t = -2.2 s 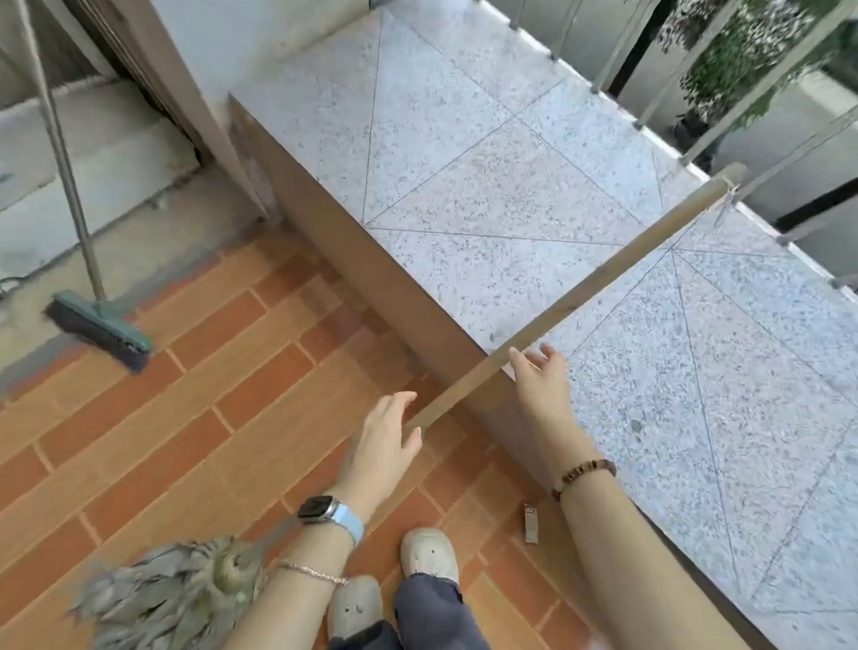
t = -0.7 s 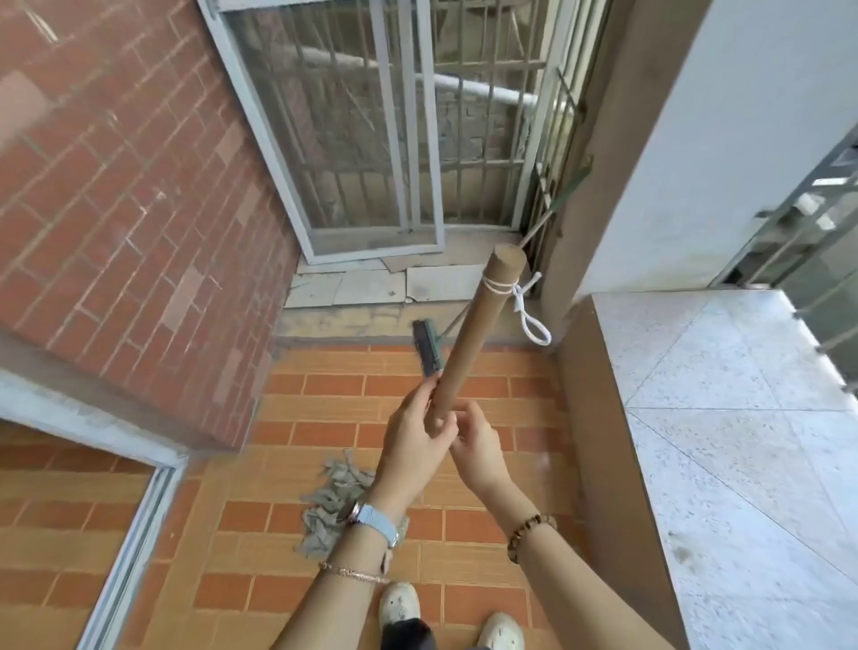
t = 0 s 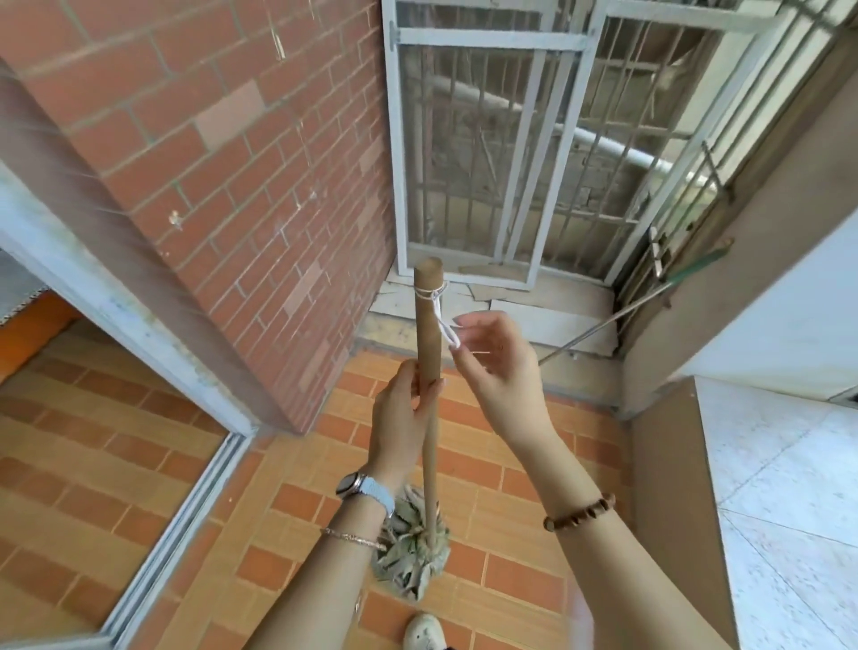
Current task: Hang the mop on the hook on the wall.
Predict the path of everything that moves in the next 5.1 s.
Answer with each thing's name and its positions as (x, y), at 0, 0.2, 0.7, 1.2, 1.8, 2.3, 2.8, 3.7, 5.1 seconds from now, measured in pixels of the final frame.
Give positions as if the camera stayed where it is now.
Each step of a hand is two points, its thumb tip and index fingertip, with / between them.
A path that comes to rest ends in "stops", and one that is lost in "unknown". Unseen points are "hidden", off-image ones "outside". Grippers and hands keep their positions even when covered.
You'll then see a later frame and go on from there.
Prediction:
wooden-handled string mop: (430, 429) (411, 423) (383, 352) (375, 192) (366, 95) (364, 125) (359, 151) (355, 152) (358, 195)
left hand: (443, 380)/(438, 373) (410, 361)/(405, 359) (371, 249)/(371, 235) (369, 44)/(366, 29) outside outside (355, 32)/(352, 37) (346, 43)/(345, 46) (349, 80)/(342, 79)
right hand: (457, 348)/(460, 328) (387, 323)/(405, 292) (348, 221)/(367, 211) outside outside outside outside outside (358, 2)/outside

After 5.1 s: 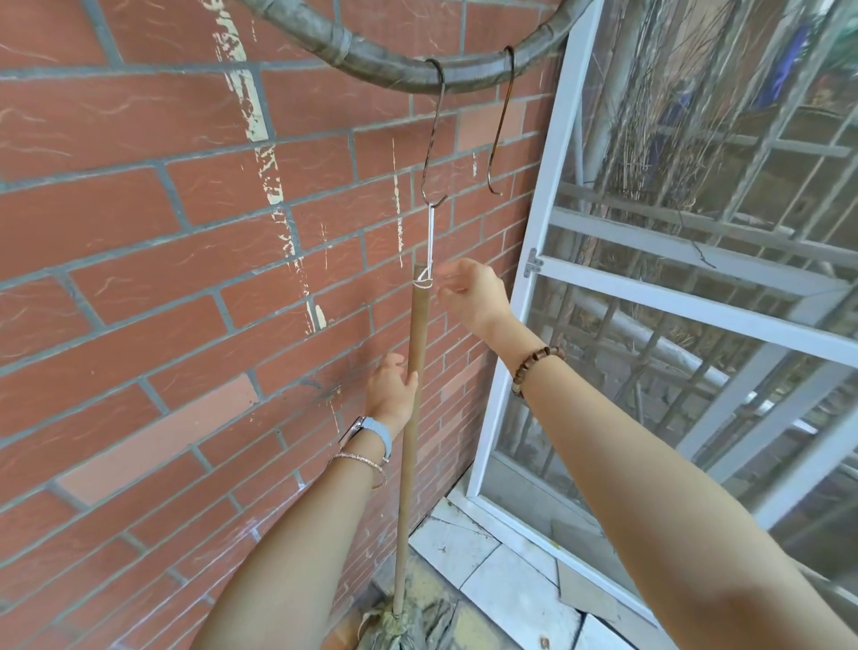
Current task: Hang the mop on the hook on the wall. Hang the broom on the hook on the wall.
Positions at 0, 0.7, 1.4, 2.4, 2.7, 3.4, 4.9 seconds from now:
wooden-handled string mop: (408, 462) (416, 389) stops
green broom with metal handle: outside outside outside outside outside outside (581, 626)
left hand: (411, 372)/(404, 363) (384, 537)/(395, 523) outside outside outside outside (630, 564)/(606, 610)
right hand: (448, 291)/(439, 275) (542, 597)/(539, 563) outside outside outside outside (627, 566)/(652, 583)

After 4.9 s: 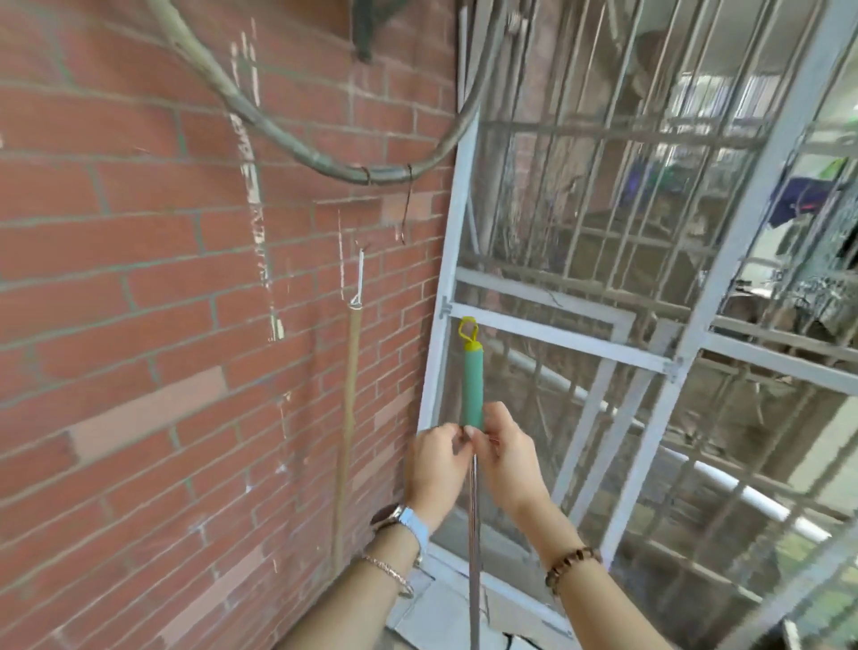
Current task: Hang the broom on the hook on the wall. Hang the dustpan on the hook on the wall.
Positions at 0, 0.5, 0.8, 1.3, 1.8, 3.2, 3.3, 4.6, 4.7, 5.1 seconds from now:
green broom with metal handle: (475, 550) (378, 444) (388, 422) (409, 399) (408, 393) (386, 383) (382, 388) (322, 418) stops
left hand: (473, 430)/(460, 456) (397, 345)/(378, 363) (396, 321)/(396, 334) (408, 311)/(411, 325) (411, 322)/(413, 330) (403, 343)/(402, 321) (397, 352)/(401, 330) (329, 544)/(347, 532) (350, 585)/(373, 575) outside
right hand: (471, 432)/(482, 435) (398, 343)/(404, 343) (398, 316)/(406, 318) (408, 299)/(414, 310) (410, 303)/(417, 314) (400, 312)/(407, 318) (398, 316)/(405, 322) (439, 644)/(450, 624) outside outside

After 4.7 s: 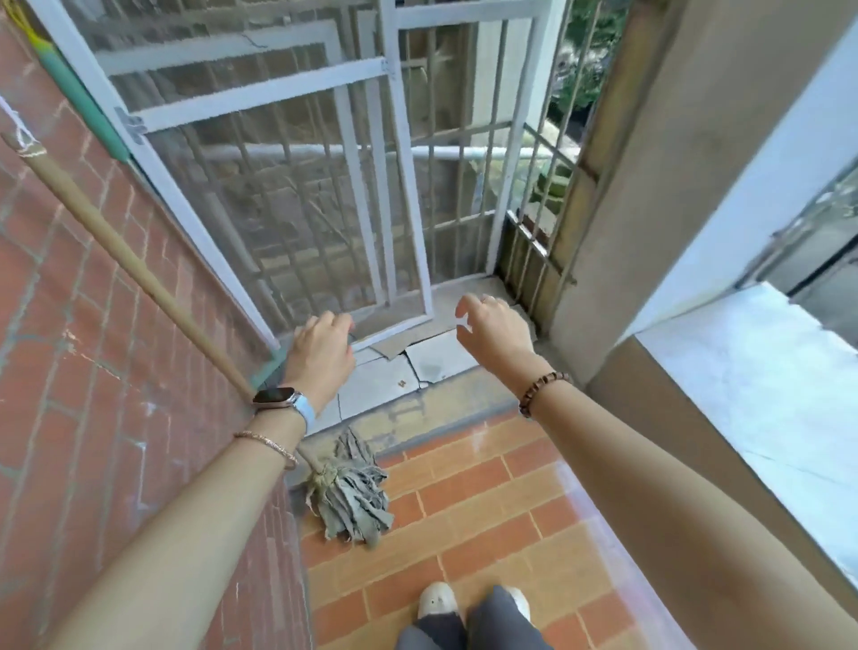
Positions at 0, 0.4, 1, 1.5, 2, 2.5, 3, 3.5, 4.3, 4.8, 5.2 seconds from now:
left hand: (342, 345)/(348, 328) (514, 398)/(526, 384) (804, 613)/(828, 607) outside outside unknown
right hand: (466, 322)/(462, 310) (659, 433)/(664, 427) outside outside unknown

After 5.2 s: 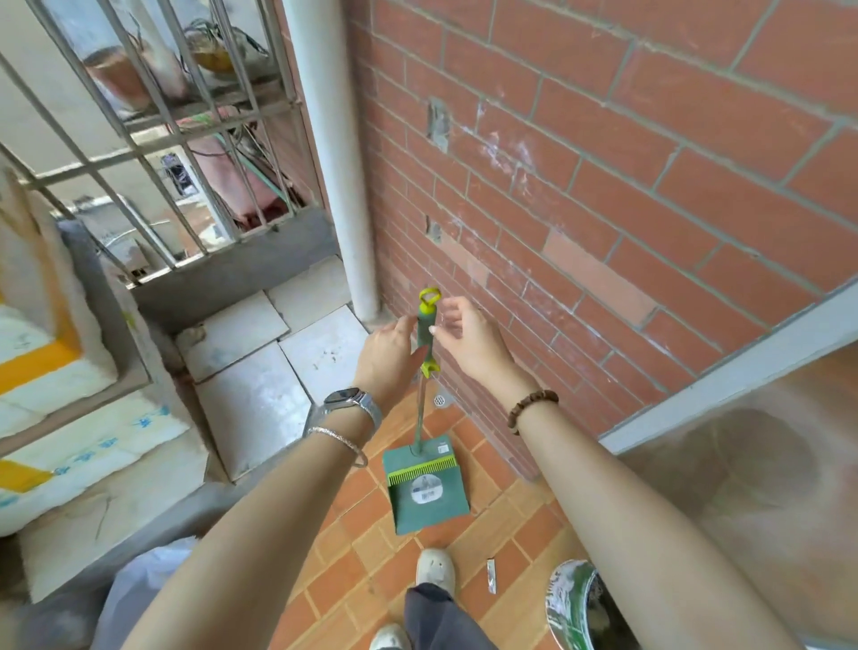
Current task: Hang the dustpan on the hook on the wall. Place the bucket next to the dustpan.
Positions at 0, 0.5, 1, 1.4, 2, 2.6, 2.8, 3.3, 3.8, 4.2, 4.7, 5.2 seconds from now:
green long-handled dustpan: (422, 395) (421, 399) (433, 361) (445, 345) (459, 350) (461, 348) (462, 349) (425, 405) stops
left hand: (424, 344)/(414, 322) (420, 327)/(412, 313) (433, 262)/(433, 257) (445, 233)/(448, 223) (464, 232)/(468, 223) (465, 229)/(468, 220) (468, 232)/(475, 221) (483, 310)/(486, 301) (597, 580)/(617, 574) outside outside outside
right hand: (432, 327)/(443, 305) (420, 314)/(426, 303) (439, 252)/(450, 244) (448, 223)/(462, 214) (468, 222)/(480, 220) (467, 216)/(479, 219) (472, 222)/(486, 219) (534, 337)/(539, 330) outside outside outside outside

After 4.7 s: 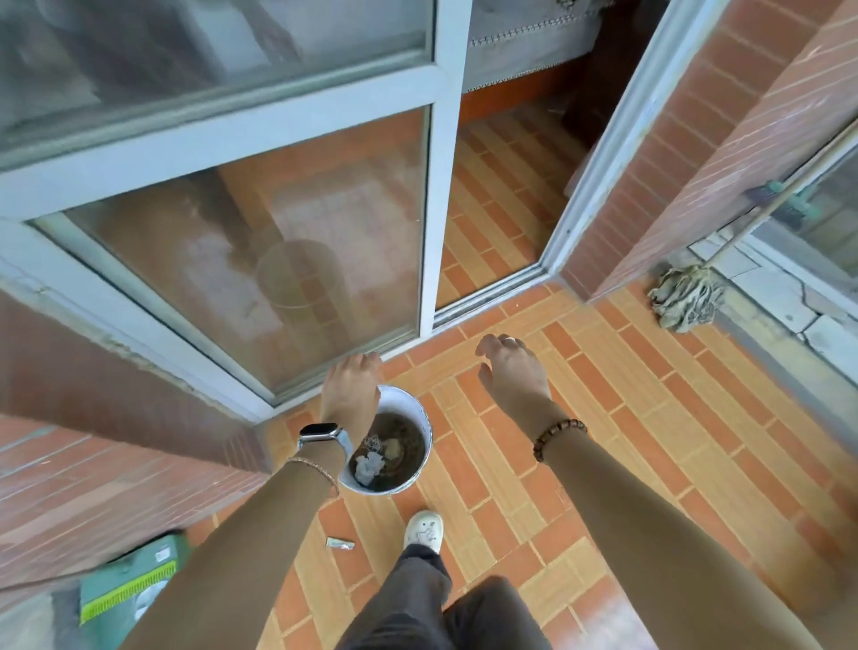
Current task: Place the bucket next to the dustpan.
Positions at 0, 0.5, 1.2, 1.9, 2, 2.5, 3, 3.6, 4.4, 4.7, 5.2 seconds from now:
white and green paint bucket: (382, 442) (382, 442) (382, 442) (382, 442) (382, 442) (382, 442) (394, 437) (411, 434) (394, 429) (398, 434) (390, 503)
left hand: (370, 381)/(375, 367) (400, 325)/(402, 313) (414, 342)/(408, 337) (398, 374)/(392, 371) (402, 373)/(396, 371) (401, 400)/(392, 396) (421, 474)/(404, 476) (412, 472)/(404, 465) (366, 423)/(366, 418) (368, 423)/(366, 419) (331, 479)/(324, 481)
right hand: (491, 362)/(483, 348) (497, 285)/(487, 278) (455, 289)/(448, 291) (408, 374)/(404, 378) (404, 379)/(400, 380) (396, 391)/(396, 398) (389, 380)/(389, 382) (376, 386)/(372, 387) (371, 424)/(368, 431) (378, 429)/(368, 441) (350, 487)/(333, 511)

